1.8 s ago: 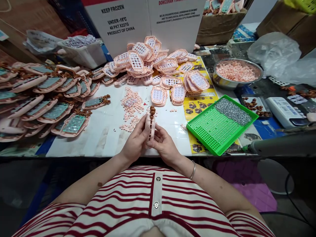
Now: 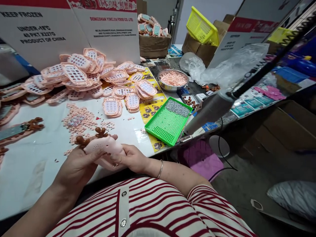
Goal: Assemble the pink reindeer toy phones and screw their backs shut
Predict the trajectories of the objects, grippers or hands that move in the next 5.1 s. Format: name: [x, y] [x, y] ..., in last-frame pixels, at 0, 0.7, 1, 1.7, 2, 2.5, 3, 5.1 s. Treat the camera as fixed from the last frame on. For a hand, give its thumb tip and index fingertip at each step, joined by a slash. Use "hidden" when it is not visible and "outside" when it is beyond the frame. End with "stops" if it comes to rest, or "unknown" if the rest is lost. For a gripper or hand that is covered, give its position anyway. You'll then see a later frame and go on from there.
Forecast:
pink reindeer phone back shell with antlers: [104, 149] [115, 144] [118, 150] [136, 144] [135, 142] [136, 140] [136, 142] hidden
pink keypad front shell: [106, 156] [116, 152] [119, 157] hidden hidden hidden hidden hidden
grey electric screwdriver: [210, 112] [210, 112] [210, 112] [222, 114] [212, 103] [199, 100] [195, 109] [204, 118]
left hand: [108, 143]/[110, 136] [119, 144]/[121, 133] [125, 150]/[123, 136] [141, 135]/[143, 133] [139, 131]/[142, 131] [139, 130]/[142, 134] [141, 135]/[143, 134] unknown
right hand: [109, 157]/[106, 155] [124, 161]/[121, 153] [124, 157]/[122, 155] [197, 127]/[187, 117] [171, 108]/[170, 98] [155, 108]/[155, 101] [158, 110]/[156, 106] [136, 138]/[134, 123]

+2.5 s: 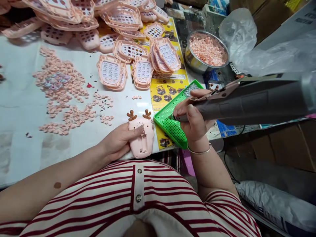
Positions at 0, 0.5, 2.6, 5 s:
pink reindeer phone back shell with antlers: [141, 137] [141, 140] hidden [139, 144]
grey electric screwdriver: [247, 104] [229, 114] [252, 140] hidden
left hand: [149, 125]/[150, 127] [151, 134]/[152, 129] unknown
right hand: [187, 106]/[185, 91] [189, 109]/[184, 100] [154, 181]/[154, 148] unknown

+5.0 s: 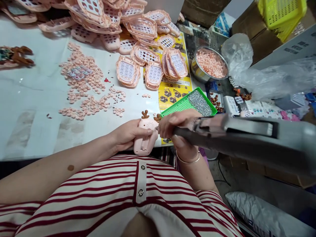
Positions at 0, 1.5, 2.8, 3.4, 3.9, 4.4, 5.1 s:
pink reindeer phone back shell with antlers: [146, 136] [143, 122] [144, 123] [143, 123] [144, 121] stops
grey electric screwdriver: hidden [243, 153] [241, 115] [250, 130] [259, 146] [220, 172] [213, 162]
left hand: [156, 132]/[157, 127] [146, 115]/[148, 109] [148, 117]/[149, 110] [144, 117]/[148, 110] [147, 116]/[149, 109] stops

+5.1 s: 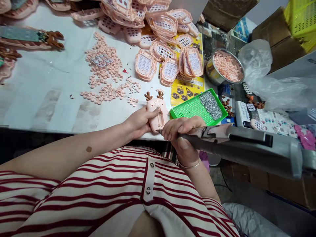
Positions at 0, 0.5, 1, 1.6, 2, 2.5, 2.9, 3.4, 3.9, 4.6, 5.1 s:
pink reindeer phone back shell with antlers: [157, 115] [140, 118] [114, 123] outside hidden hidden hidden hidden hidden hidden hidden
grey electric screwdriver: [239, 147] [265, 125] stops
pink reindeer phone back shell with antlers: [24, 37] [24, 37] [24, 37] [24, 37] [24, 37] [46, 36] [115, 87] [99, 105] [96, 87] [95, 107] [111, 111]
pink keypad front shell: [145, 65] [145, 65] [145, 65] [145, 65] [145, 65] [145, 65] [145, 65] [145, 65] [149, 58] [128, 105] [137, 113]
left hand: [160, 109]/[161, 106] [139, 117]/[152, 105] [97, 118]/[127, 107] outside outside [73, 53]/[75, 42] [113, 92]/[118, 67] [92, 95]/[115, 99] [77, 62]/[110, 75] [73, 80]/[117, 95] [100, 88]/[125, 100]
right hand: [176, 143]/[181, 133] [167, 162]/[178, 131] [118, 135]/[121, 122] [103, 129]/[106, 122] [106, 119]/[112, 117] [115, 117]/[118, 119] [109, 88]/[117, 78] [111, 69]/[114, 77] [146, 68]/[146, 70] [151, 101]/[137, 95] [143, 114]/[133, 103]

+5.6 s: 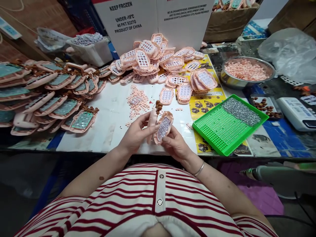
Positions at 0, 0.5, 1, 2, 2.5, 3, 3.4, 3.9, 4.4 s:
pink reindeer phone back shell with antlers: [153, 123] [159, 125] [159, 128] [156, 133] [160, 132] [169, 125] [167, 127] [168, 122] [158, 131]
pink keypad front shell: [163, 128] [164, 128] [164, 130] [159, 134] [160, 131] [170, 131] [169, 131] [171, 125] [160, 134]
left hand: [160, 125]/[159, 114] [168, 130]/[165, 114] [166, 133]/[163, 117] [160, 136]/[163, 120] [164, 133]/[162, 123] [169, 134]/[166, 122] [168, 135]/[168, 122] [169, 127]/[168, 118] [155, 135]/[156, 128]
right hand: [160, 137]/[160, 122] [156, 138]/[159, 121] [156, 142]/[160, 125] [160, 141]/[158, 140] [163, 139]/[163, 130] [172, 132]/[170, 126] [170, 130]/[168, 122] [172, 124]/[166, 118] [167, 137]/[175, 124]

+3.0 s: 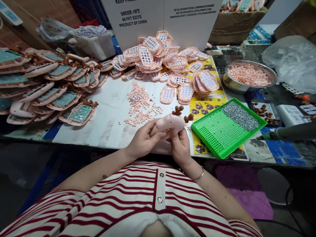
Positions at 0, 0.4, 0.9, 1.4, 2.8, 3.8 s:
pink reindeer phone back shell with antlers: [168, 124] [167, 126] [169, 122] [158, 129] [152, 129] [172, 135]
pink keypad front shell: [169, 130] [168, 131] [170, 124] [159, 133] [152, 131] hidden
left hand: [167, 133]/[165, 121] [167, 134]/[167, 121] [168, 126]/[167, 117] [153, 133]/[155, 126] [153, 137]/[157, 131] [176, 129]/[178, 127]
right hand: [171, 131]/[169, 125] [169, 129]/[167, 121] [171, 124]/[165, 117] [165, 136]/[174, 124] [154, 134]/[151, 122] unknown

